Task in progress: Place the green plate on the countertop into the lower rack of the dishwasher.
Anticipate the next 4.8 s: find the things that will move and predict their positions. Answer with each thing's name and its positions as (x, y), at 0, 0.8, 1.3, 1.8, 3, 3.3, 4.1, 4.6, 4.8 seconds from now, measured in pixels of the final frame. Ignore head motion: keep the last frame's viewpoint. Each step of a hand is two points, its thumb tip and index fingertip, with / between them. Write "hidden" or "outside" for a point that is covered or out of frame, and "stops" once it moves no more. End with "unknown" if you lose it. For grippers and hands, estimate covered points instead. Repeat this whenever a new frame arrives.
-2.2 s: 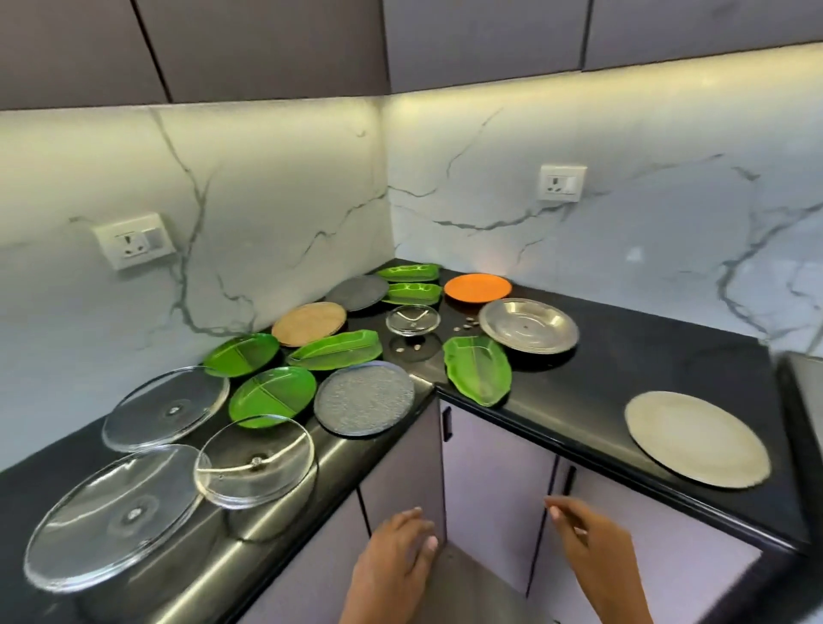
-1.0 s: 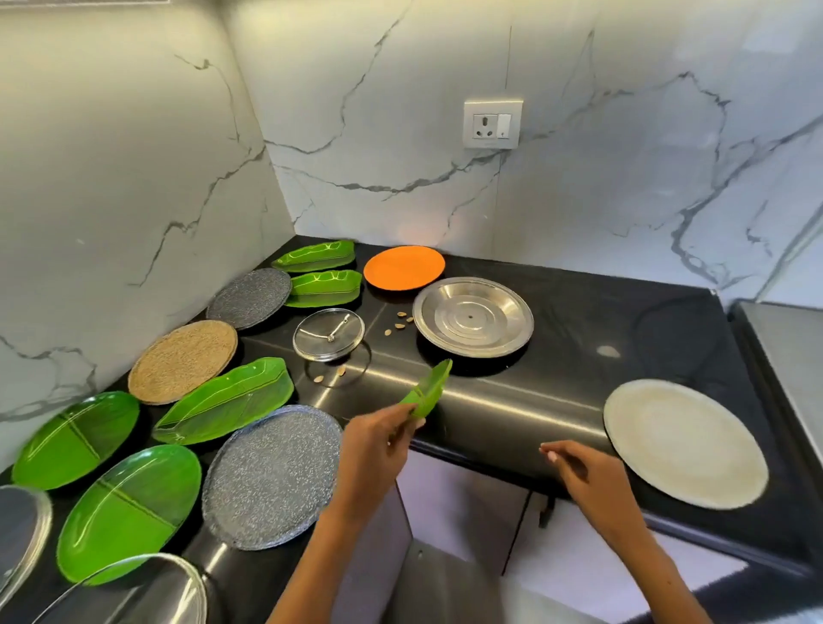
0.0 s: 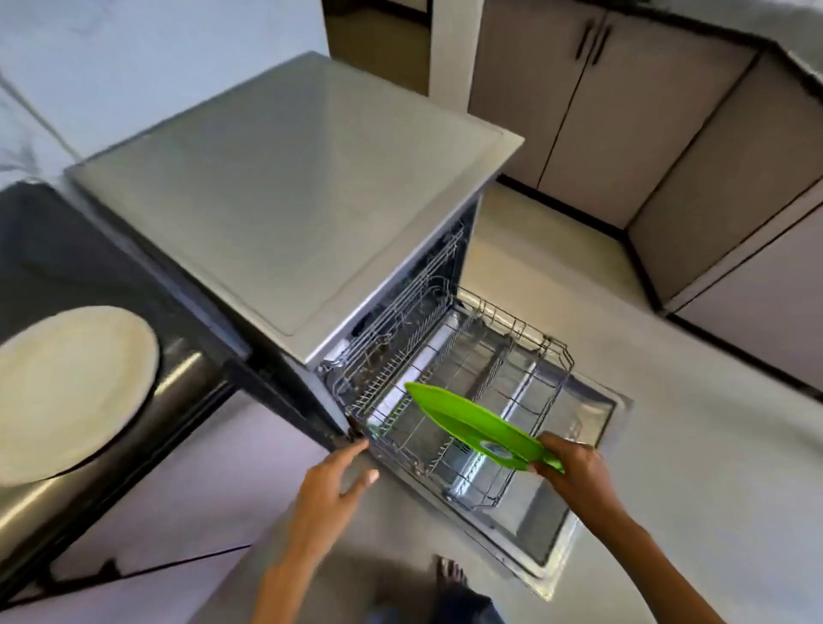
green leaf-shaped plate: (481, 428) (397, 405) (379, 400) (374, 401) hidden hidden hidden hidden (377, 407)
left hand: (385, 473)/(372, 440) (399, 488)/(394, 466) (399, 504)/(396, 465) (405, 471)/(403, 439) outside unknown
right hand: (531, 474)/(532, 453) (419, 417)/(416, 404) (400, 413)/(397, 405) (400, 419)/(392, 405) outside outside unknown

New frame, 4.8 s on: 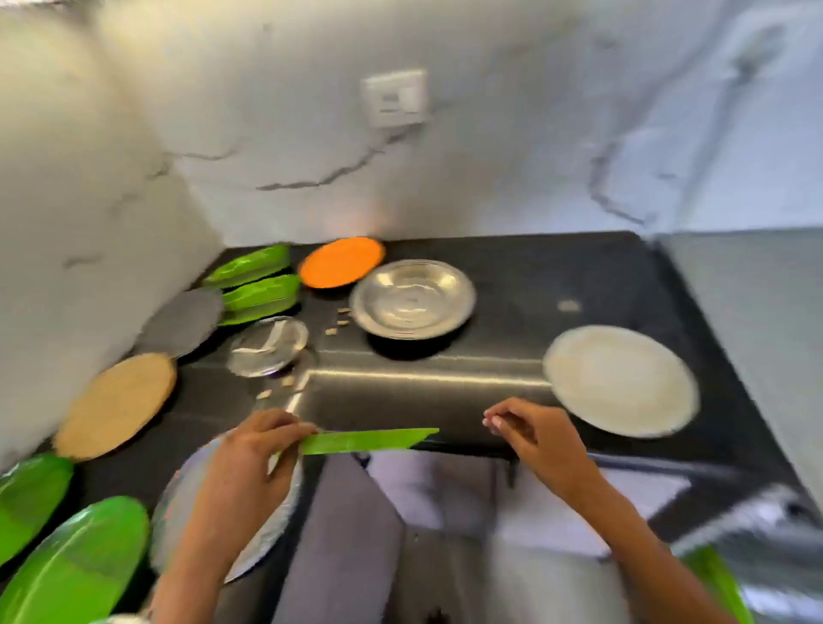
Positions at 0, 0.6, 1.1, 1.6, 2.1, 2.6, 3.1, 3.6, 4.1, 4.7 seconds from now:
green leaf-shaped plate: (358, 441) outside outside outside (773, 601) (760, 602) (769, 609) (792, 610) stops
left hand: (297, 442)/(321, 432) outside outside outside outside outside outside outside (395, 540)/(396, 525) (128, 581)/(128, 546)
right hand: (490, 423)/(483, 422) outside outside outside outside outside outside outside (498, 441)/(492, 449) (220, 454)/(208, 459)

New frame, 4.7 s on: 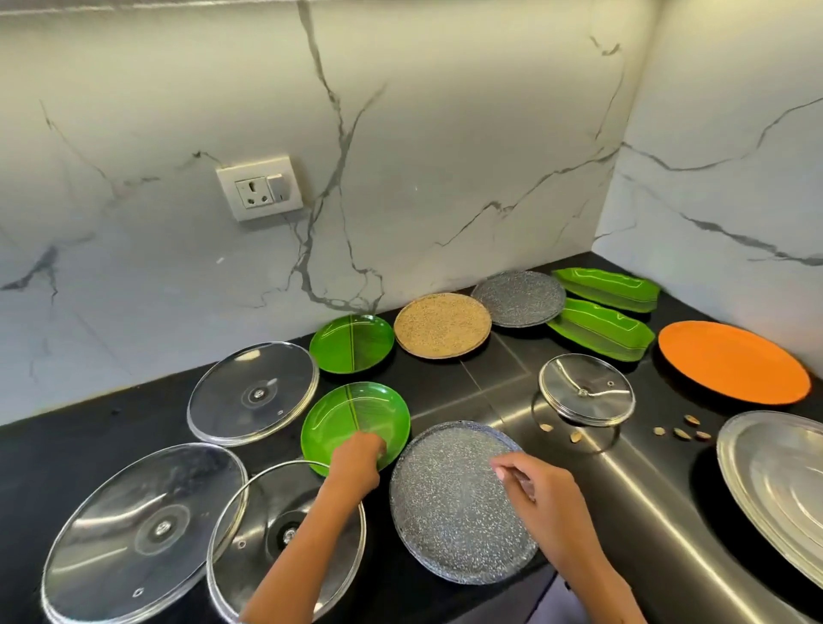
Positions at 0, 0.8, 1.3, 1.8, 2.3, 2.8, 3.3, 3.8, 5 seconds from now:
round green plate: (355, 425) (453, 489) hidden hidden hidden hidden hidden outside hidden
left hand: (370, 471)/(384, 444) (427, 494)/(441, 484) unknown
right hand: (500, 475)/(487, 467) (632, 609)/(619, 594) unknown

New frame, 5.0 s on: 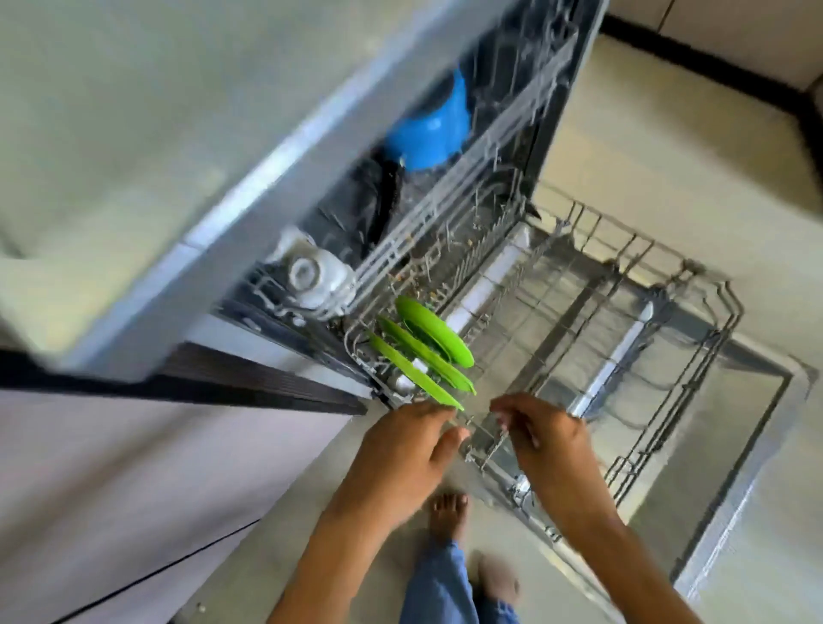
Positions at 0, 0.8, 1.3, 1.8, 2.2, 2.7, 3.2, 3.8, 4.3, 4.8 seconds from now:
green leaf-shaped plate: hidden hidden hidden hidden hidden hidden hidden hidden (620, 333) (508, 291)

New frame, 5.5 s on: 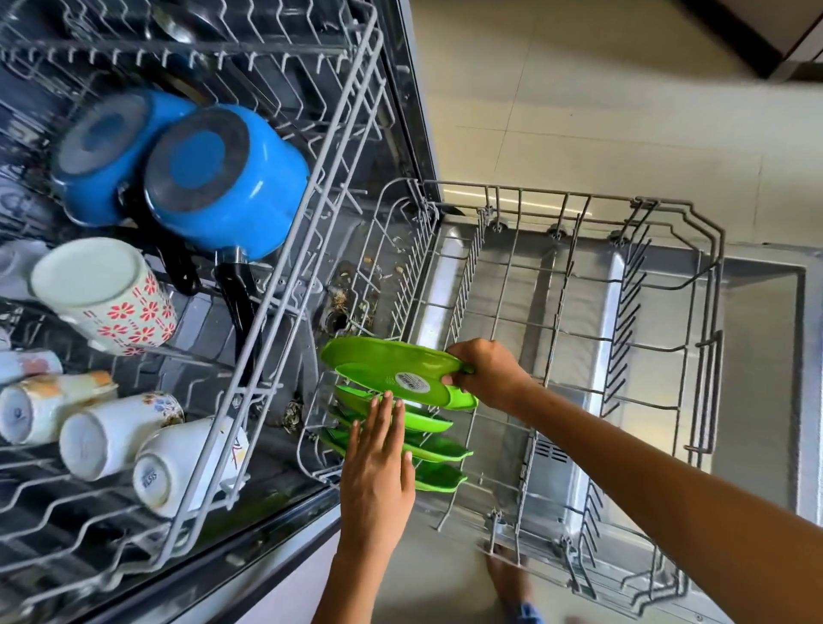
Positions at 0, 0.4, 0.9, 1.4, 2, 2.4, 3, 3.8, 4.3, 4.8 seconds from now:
green leaf-shaped plate: (399, 371) (401, 380) (397, 388) (404, 388) stops
left hand: (403, 449)/(397, 401) (404, 459)/(401, 399) (403, 462)/(400, 399) (412, 445)/(408, 416) unknown
right hand: (444, 378)/(447, 369) (452, 393)/(453, 394) (457, 402)/(441, 391) (485, 422)/(472, 403) unknown

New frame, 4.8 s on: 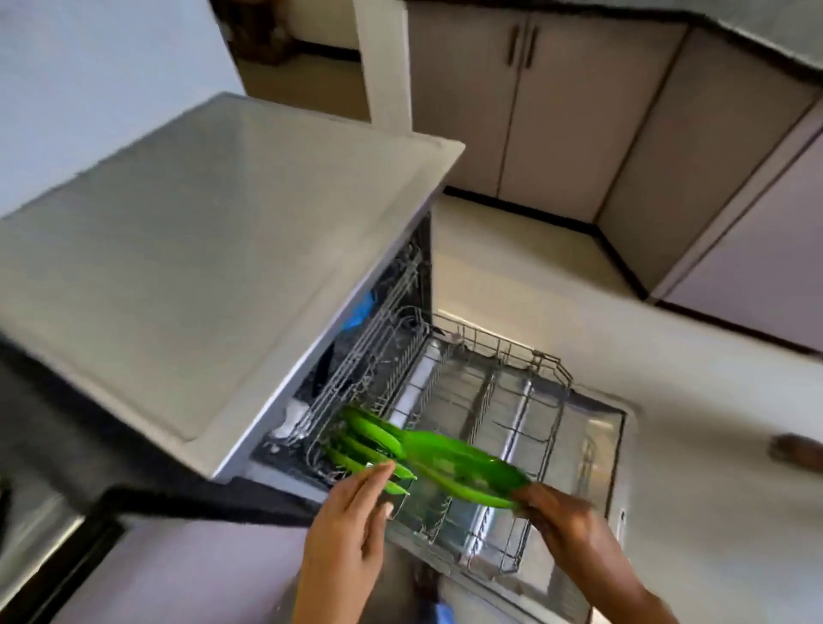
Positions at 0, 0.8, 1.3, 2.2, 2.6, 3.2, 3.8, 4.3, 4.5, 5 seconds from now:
round green plate: (465, 468) (425, 387) (403, 393) (394, 398) (403, 401) (391, 400) (388, 404) (388, 404) hidden hidden
left hand: (388, 499)/(396, 462) (409, 443)/(407, 416) (404, 463)/(402, 430) (395, 479)/(396, 440) (395, 483)/(397, 442) (403, 464)/(403, 428) (405, 435)/(403, 412) outside/(254, 572) unknown
right hand: (513, 503)/(511, 499) (434, 397)/(435, 392) (408, 399)/(408, 393) (407, 412)/(402, 405) (422, 415)/(421, 413) (408, 407)/(404, 403) (439, 424)/(431, 421) (353, 485)/(346, 484) outside unknown

